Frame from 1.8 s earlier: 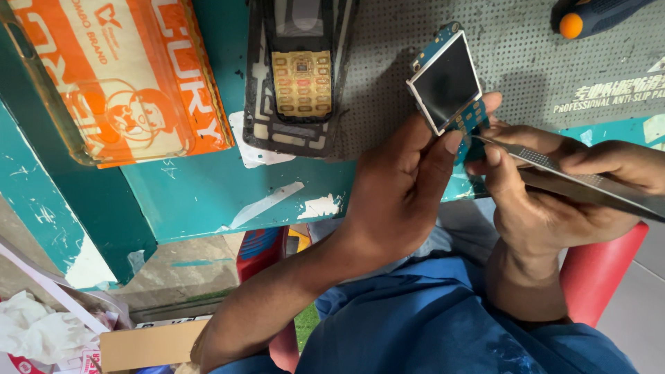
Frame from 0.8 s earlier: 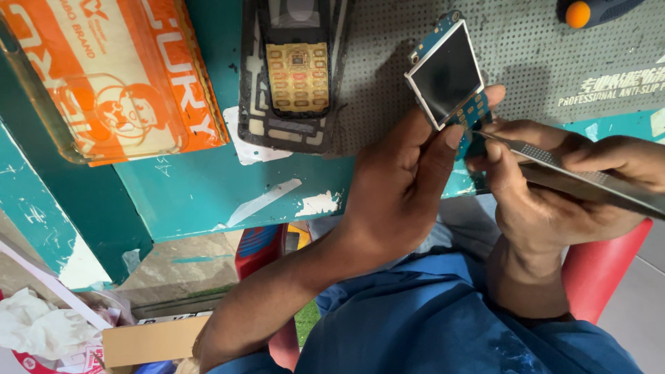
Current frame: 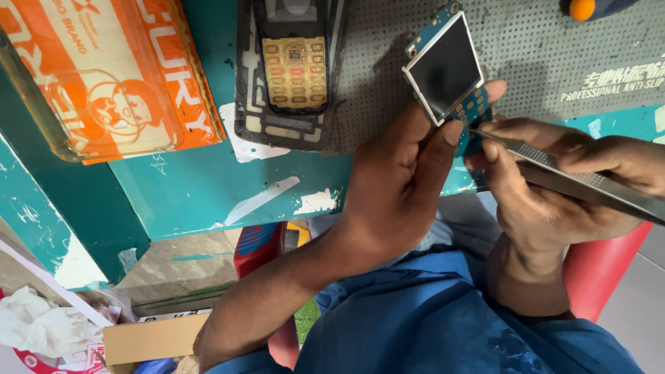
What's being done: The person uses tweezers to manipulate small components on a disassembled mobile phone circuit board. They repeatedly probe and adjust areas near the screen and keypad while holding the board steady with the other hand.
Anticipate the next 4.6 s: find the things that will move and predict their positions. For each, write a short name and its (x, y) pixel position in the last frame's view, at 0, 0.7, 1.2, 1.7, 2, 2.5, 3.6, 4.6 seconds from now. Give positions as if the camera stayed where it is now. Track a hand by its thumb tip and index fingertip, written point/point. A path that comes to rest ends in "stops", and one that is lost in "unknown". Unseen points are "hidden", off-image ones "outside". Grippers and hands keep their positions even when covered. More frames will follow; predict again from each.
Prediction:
blue phone circuit board with screen: (455, 91) (459, 94) (460, 95) (464, 90) (450, 176) (444, 167) (530, 192) (531, 149)
long metal tweezers: (575, 178) (577, 181) (576, 182) (586, 181) (578, 247) (561, 215) outside outside
left hand: (453, 130)/(474, 99) (456, 134)/(479, 102) (458, 132)/(479, 102) (457, 133)/(479, 104) (449, 194)/(467, 164) (447, 191)/(467, 162) (526, 223)/(567, 176) (523, 189)/(560, 150)
right hand: (498, 137)/(533, 132) (502, 135)/(582, 128) (500, 138)/(557, 121) (502, 144)/(539, 137) (479, 215)/(535, 211) (478, 196)/(526, 188) (555, 218)/outside (552, 182)/(641, 197)

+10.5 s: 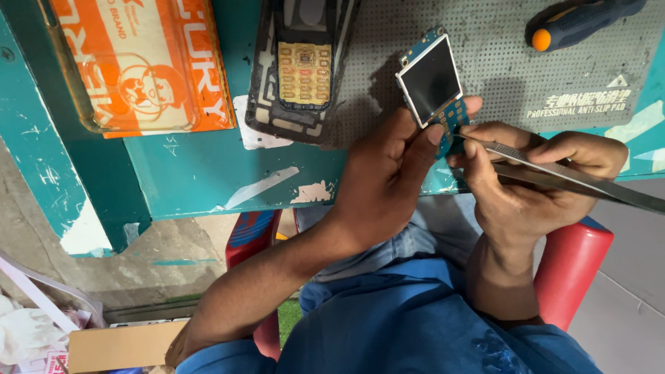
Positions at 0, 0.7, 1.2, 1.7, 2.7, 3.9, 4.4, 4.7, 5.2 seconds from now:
long metal tweezers: (559, 177) (556, 178) (558, 177) (552, 179) (545, 179) (545, 181) (545, 180) (545, 176) (546, 174)
right hand: (474, 142)/(534, 149) (476, 140)/(541, 151) (475, 139)/(543, 151) (471, 141)/(539, 151) (463, 140)/(528, 149) (463, 141)/(516, 148) (460, 138)/(509, 145) stops

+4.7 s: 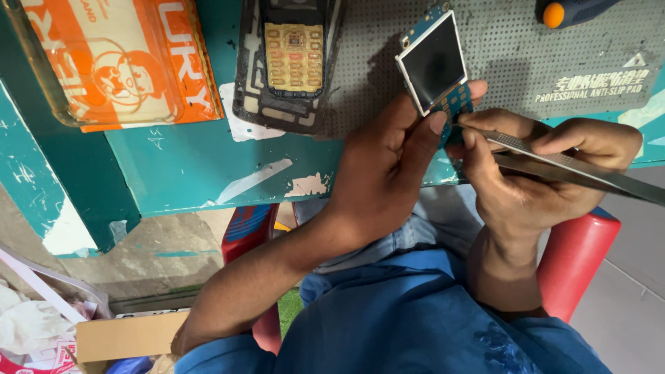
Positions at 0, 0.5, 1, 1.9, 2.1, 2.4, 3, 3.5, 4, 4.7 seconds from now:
long metal tweezers: (563, 167) (564, 165) (563, 167) (565, 166) (567, 167) (568, 165) (572, 165) (578, 160) stops
right hand: (471, 126)/(516, 132) (473, 124)/(518, 131) (473, 126)/(514, 134) (474, 124)/(521, 133) (478, 127)/(531, 134) (478, 126)/(523, 132) (479, 125)/(515, 135) (484, 122)/(541, 132) (492, 121)/(565, 139) (490, 119)/(553, 121)

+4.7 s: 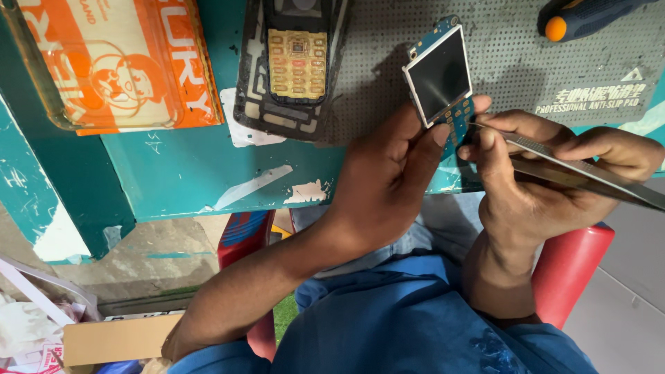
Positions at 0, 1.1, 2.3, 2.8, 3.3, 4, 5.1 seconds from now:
blue phone circuit board with screen: (448, 102) (447, 101) (448, 98) (448, 94) (448, 93) (442, 98) (414, 151)
long metal tweezers: (575, 171) (568, 173) (569, 166) (572, 166) (575, 163) (601, 170) (503, 160)
left hand: (443, 133)/(461, 108) (446, 127)/(463, 105) (443, 131)/(461, 107) (443, 130)/(460, 104) (443, 127)/(463, 105) (432, 136)/(443, 115) (416, 170)/(435, 151)
right hand: (490, 128)/(552, 131) (488, 124)/(550, 124) (491, 119)/(560, 121) (490, 119)/(563, 120) (493, 117)/(555, 120) (487, 131)/(560, 146) (445, 140)/(477, 137)

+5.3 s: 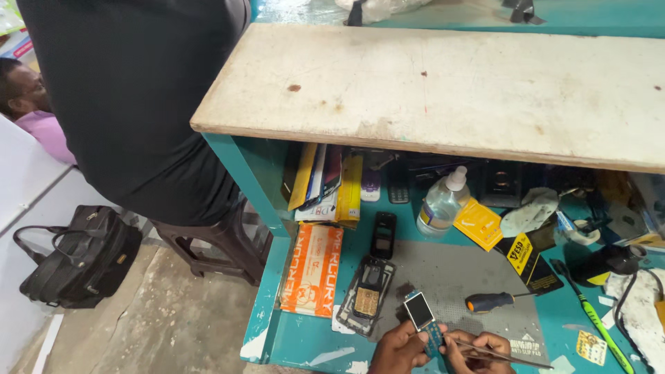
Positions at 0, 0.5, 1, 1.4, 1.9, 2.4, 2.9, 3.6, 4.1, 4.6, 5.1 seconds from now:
blue phone circuit board with screen: (427, 324) (431, 305) (444, 312) (430, 307) (440, 305) (440, 306) (444, 305) (443, 304) (442, 300) (439, 297) (437, 294)
long metal tweezers: (499, 355) (506, 333) (513, 335) (504, 311) (512, 328) (525, 337) (533, 335) (531, 333) (535, 336) (528, 332) (527, 335)
left hand: (427, 336)/(438, 327) (429, 321)/(441, 309) (442, 327)/(456, 316) (427, 326)/(446, 313) (438, 331)/(454, 313) (437, 323)/(454, 309) (442, 322)/(460, 310) (439, 317)/(457, 305) (439, 314)/(458, 305) (436, 312)/(453, 303) (433, 308)/(450, 299)
right hand: (454, 339)/(477, 338) (456, 319)/(481, 317) (478, 320)/(494, 312) (495, 300)/(469, 293) (473, 312)/(502, 317) (471, 318)/(504, 323) (476, 323)/(510, 321) (475, 320)/(507, 318) stops

